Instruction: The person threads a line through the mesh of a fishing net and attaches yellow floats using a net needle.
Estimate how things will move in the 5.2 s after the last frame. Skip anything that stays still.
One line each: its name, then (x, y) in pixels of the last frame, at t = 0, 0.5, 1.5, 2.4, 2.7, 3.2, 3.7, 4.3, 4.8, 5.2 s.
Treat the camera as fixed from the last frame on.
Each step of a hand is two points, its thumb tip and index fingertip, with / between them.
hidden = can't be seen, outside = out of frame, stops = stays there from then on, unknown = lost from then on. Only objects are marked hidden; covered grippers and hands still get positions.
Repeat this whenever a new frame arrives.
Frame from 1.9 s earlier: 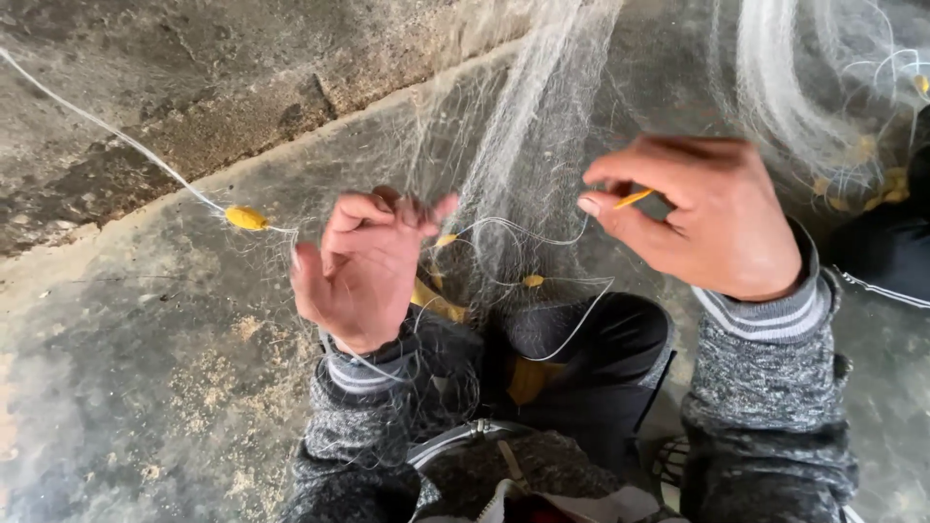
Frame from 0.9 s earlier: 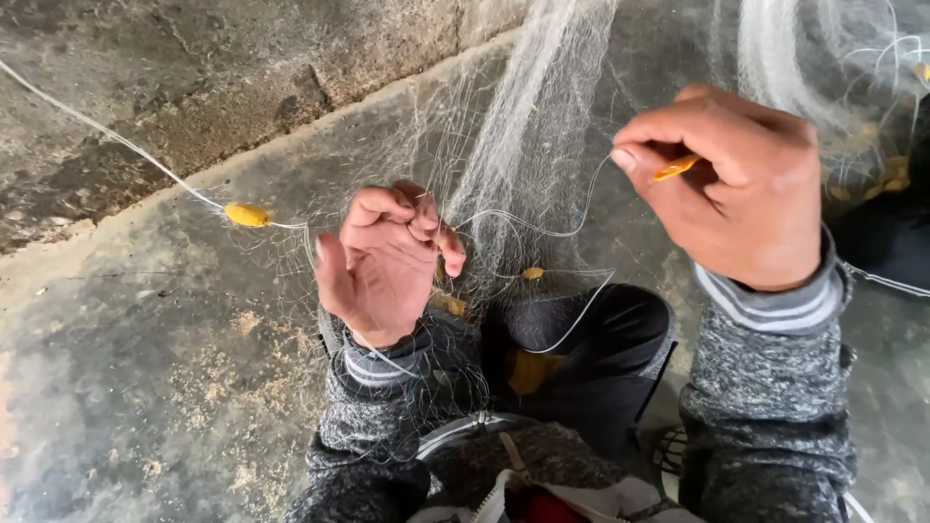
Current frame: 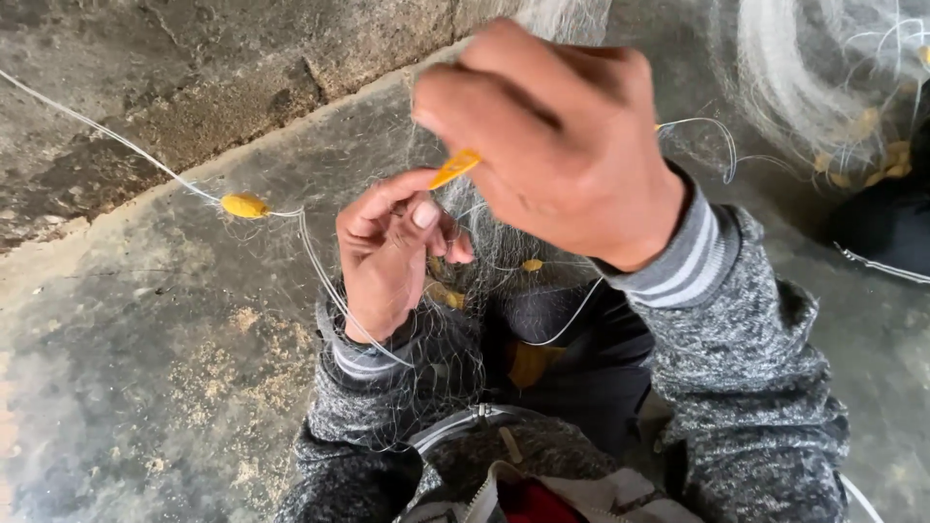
yellow net needle: (458, 167) (513, 175) (554, 187) (604, 204) (615, 230) (687, 278) (742, 299) (678, 250) (741, 289) (763, 307)
white mesh fishing net: (494, 232) (495, 157) (538, 126) (530, 144) (537, 152) (562, 158) (567, 163) (575, 159) (567, 167) (619, 171)
white line with yellow float: (244, 206) (258, 189) (273, 195) (264, 194) (279, 202) (327, 188) (275, 173) (268, 145) (268, 145) (363, 127)
left hand: (427, 212)/(436, 178) (432, 187)/(448, 178) (376, 227)/(399, 174) (411, 161)/(417, 157) (396, 204)/(421, 199) (566, 244)/(582, 227) (490, 220)/(503, 217) (215, 198)/(247, 212) (434, 228)/(432, 218) (567, 214)/(578, 172)
right hand: (468, 63)/(452, 112) (477, 186)/(466, 146) (494, 212)/(468, 170) (546, 208)/(540, 209) (558, 240)/(555, 232) (642, 292)/(629, 279) (707, 315)/(698, 309) (643, 216)/(635, 223) (708, 283)/(691, 257) (745, 301)/(720, 300)

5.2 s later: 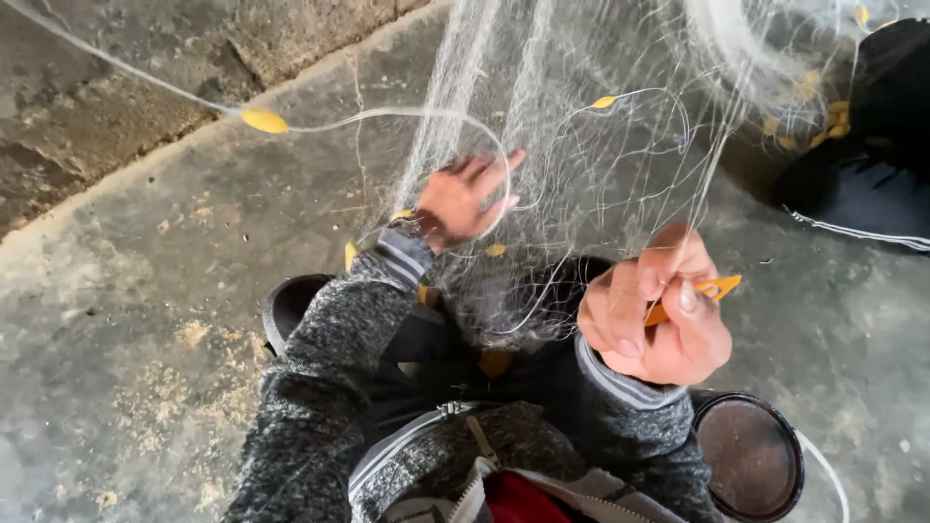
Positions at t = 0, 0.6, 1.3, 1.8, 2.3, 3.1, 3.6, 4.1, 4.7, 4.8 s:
yellow net needle: (700, 295) (708, 303) (722, 265) (602, 350) (547, 304) (549, 331) (560, 385) (392, 441) (608, 354) (604, 330)
white mesh fishing net: (559, 153) (568, 150) (562, 177) (504, 159) (480, 148) (505, 153) (514, 150) (512, 147) (483, 145) (483, 145)
white line with yellow float: (264, 121) (195, 177) (235, 165) (159, 236) (197, 205) (200, 237) (208, 223) (222, 202) (169, 235) (171, 229)
left hand: (517, 198)/(524, 153) (519, 202)/(529, 206) (462, 288)/(503, 97) (402, 345)/(428, 122) (465, 286)/(448, 181) (522, 276)/(472, 184) (410, 320)/(448, 245) (433, 169)/(443, 136) (283, 259)/(425, 150) (279, 257)/(392, 154)
right hand: (683, 290)/(658, 290) (683, 295)/(653, 293) (706, 242)/(691, 219) (537, 323)/(538, 252) (474, 285)/(457, 283) (455, 316)/(459, 256) (487, 335)/(473, 316) (361, 366)/(356, 382) (557, 312)/(569, 260) (552, 276)/(560, 235)

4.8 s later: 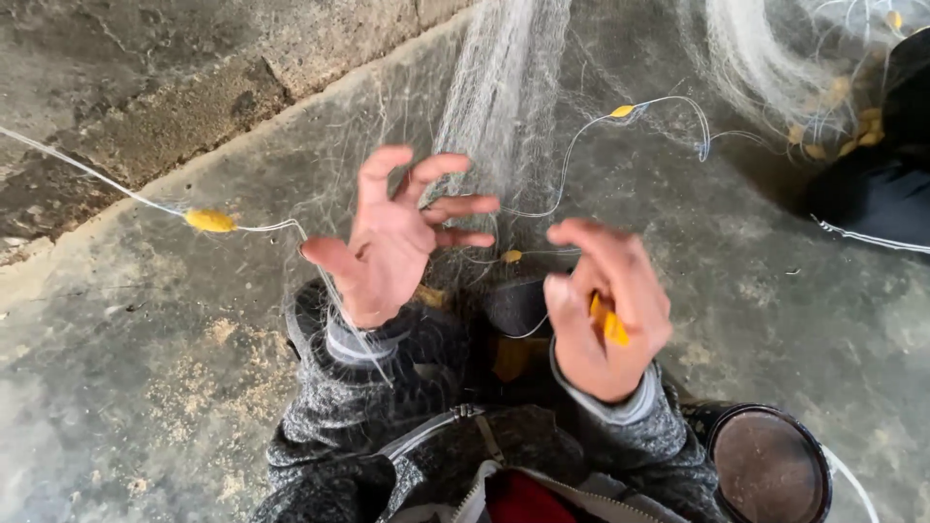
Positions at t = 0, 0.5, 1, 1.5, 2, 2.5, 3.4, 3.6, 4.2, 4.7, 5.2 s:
yellow net needle: (609, 323) (562, 255) (572, 204) (478, 175) (456, 337) (539, 270) (430, 365) (400, 369) (511, 196) (502, 192) (501, 195)
white mesh fishing net: (494, 145) (486, 146) (454, 145) (425, 170) (481, 144) (495, 148) (506, 147) stops
white line with yellow float: (211, 221) (210, 212) (187, 220) (199, 220) (225, 210) (239, 211) (254, 209) (255, 203) (247, 213) (251, 205) (244, 214)
left hand: (305, 246)/(409, 154) (263, 253)/(424, 236) (243, 269)/(371, 245) (348, 271)/(453, 268) (339, 236)/(436, 266) (388, 244)/(469, 269) (450, 242)/(473, 251) (450, 258)/(461, 247) (431, 236)/(450, 251) (433, 240)/(449, 254) (430, 240)/(446, 258)
right hand: (559, 270)/(568, 231) (499, 230)/(500, 192) (506, 167)/(502, 164) (423, 105)/(424, 114) (414, 320)/(368, 286) (523, 270)/(508, 280) (453, 350)/(420, 343) (432, 354)/(394, 350) (535, 205)/(508, 186) (522, 199)/(506, 184) (520, 202)/(504, 187)

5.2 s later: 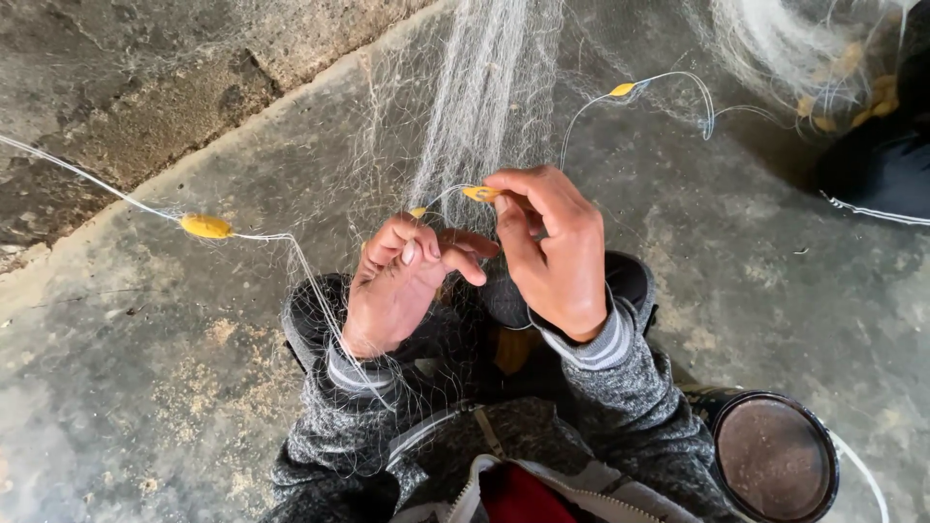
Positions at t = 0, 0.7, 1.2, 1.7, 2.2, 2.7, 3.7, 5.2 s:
yellow net needle: (482, 193) (485, 205) (476, 211) (547, 236) (540, 179) (516, 172) (533, 251) (480, 165)
white mesh fishing net: (482, 145) (481, 140) (475, 138) (481, 145) (473, 144) (456, 144) (444, 143) (444, 127)
white line with yellow float: (206, 227) (207, 226) (208, 228) (201, 233) (199, 228) (181, 233) (167, 236) (163, 236)
left hand: (409, 244)/(427, 262) (407, 234)/(420, 249) (409, 236)/(424, 247) (401, 228)/(421, 230) (396, 251)/(419, 256) (385, 254)/(405, 262) (371, 254)/(388, 264) (349, 212)/(377, 195)
right hand: (503, 199)/(485, 184) (477, 209)/(474, 175) (476, 211)/(456, 213) (565, 248)/(561, 241) (548, 185)/(540, 183) (496, 176)/(488, 170) (525, 230)/(504, 239) (453, 188)/(443, 191)

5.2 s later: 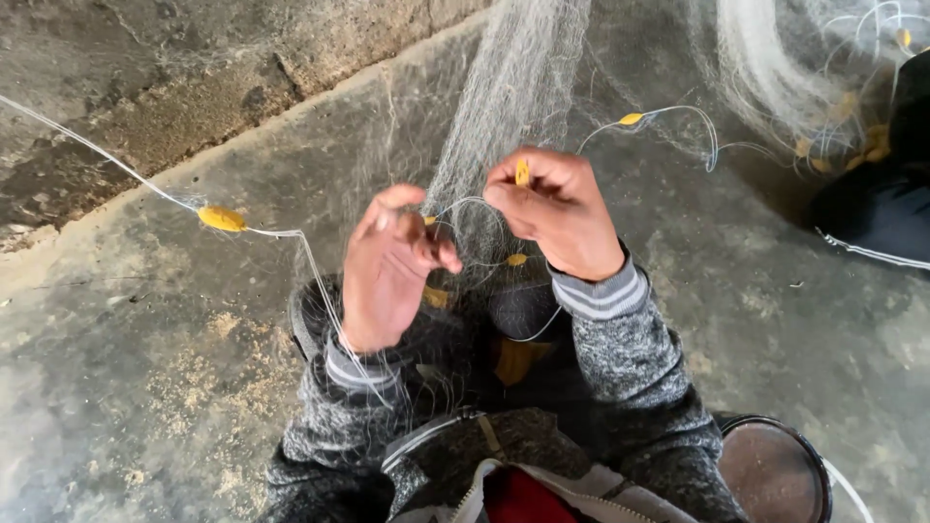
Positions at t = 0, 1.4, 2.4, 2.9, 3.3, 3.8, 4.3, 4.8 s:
yellow net needle: (522, 176) (541, 180) (551, 192) (549, 192) (582, 180) (523, 148) (497, 116) (489, 99)
white mesh fishing net: (491, 138) (520, 136) (511, 130) (511, 131) (513, 123) (484, 124) (470, 138) (465, 138)
white line with yellow float: (222, 219) (237, 192) (235, 200) (238, 202) (237, 204) (222, 198) (226, 195) (231, 193)
left hand: (394, 211)/(422, 196) (386, 169)/(393, 163) (362, 207)/(405, 200) (331, 221)/(413, 191) (358, 238)/(423, 210) (352, 246)/(417, 211) (369, 246)/(430, 214) (381, 239)/(435, 217)
right hand: (495, 195)/(485, 197) (509, 186)/(508, 202) (522, 201)/(517, 213) (519, 201)/(518, 213) (588, 169)/(566, 153) (539, 155)/(534, 104) (516, 114)/(515, 63) (498, 113)/(475, 94)

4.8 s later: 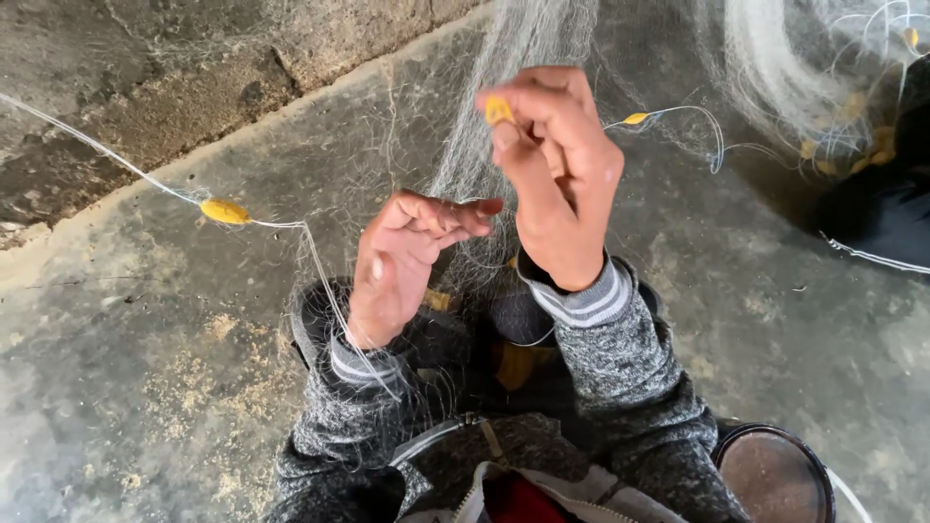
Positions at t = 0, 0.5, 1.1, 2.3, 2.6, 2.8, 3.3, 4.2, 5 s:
yellow net needle: (498, 112) (414, 338) (435, 368) (507, 189) (455, 319) (395, 330) (541, 236) (481, 178) (499, 186)
white mesh fishing net: (472, 153) (489, 145) (500, 149) (510, 140) (517, 150) (521, 150) (527, 143) (522, 135) (520, 123)
white line with yellow float: (225, 212) (220, 208) (233, 205) (239, 209) (247, 207) (255, 204) (263, 205) (265, 205) (255, 209)
left hand: (384, 260)/(439, 232) (398, 222)/(421, 224) (453, 230)/(440, 222) (451, 224)/(439, 220) (464, 217)/(450, 216) (481, 222)/(464, 217) (421, 191)/(458, 222) (428, 203)/(460, 228) (423, 203)/(461, 228)
right hand: (507, 126)/(484, 106) (416, 355)/(407, 343) (450, 369)/(424, 355) (523, 201)/(505, 182) (465, 314)/(430, 302) (418, 327)/(392, 318) (545, 230)/(535, 211) (505, 181)/(480, 168) (498, 181)/(483, 153)

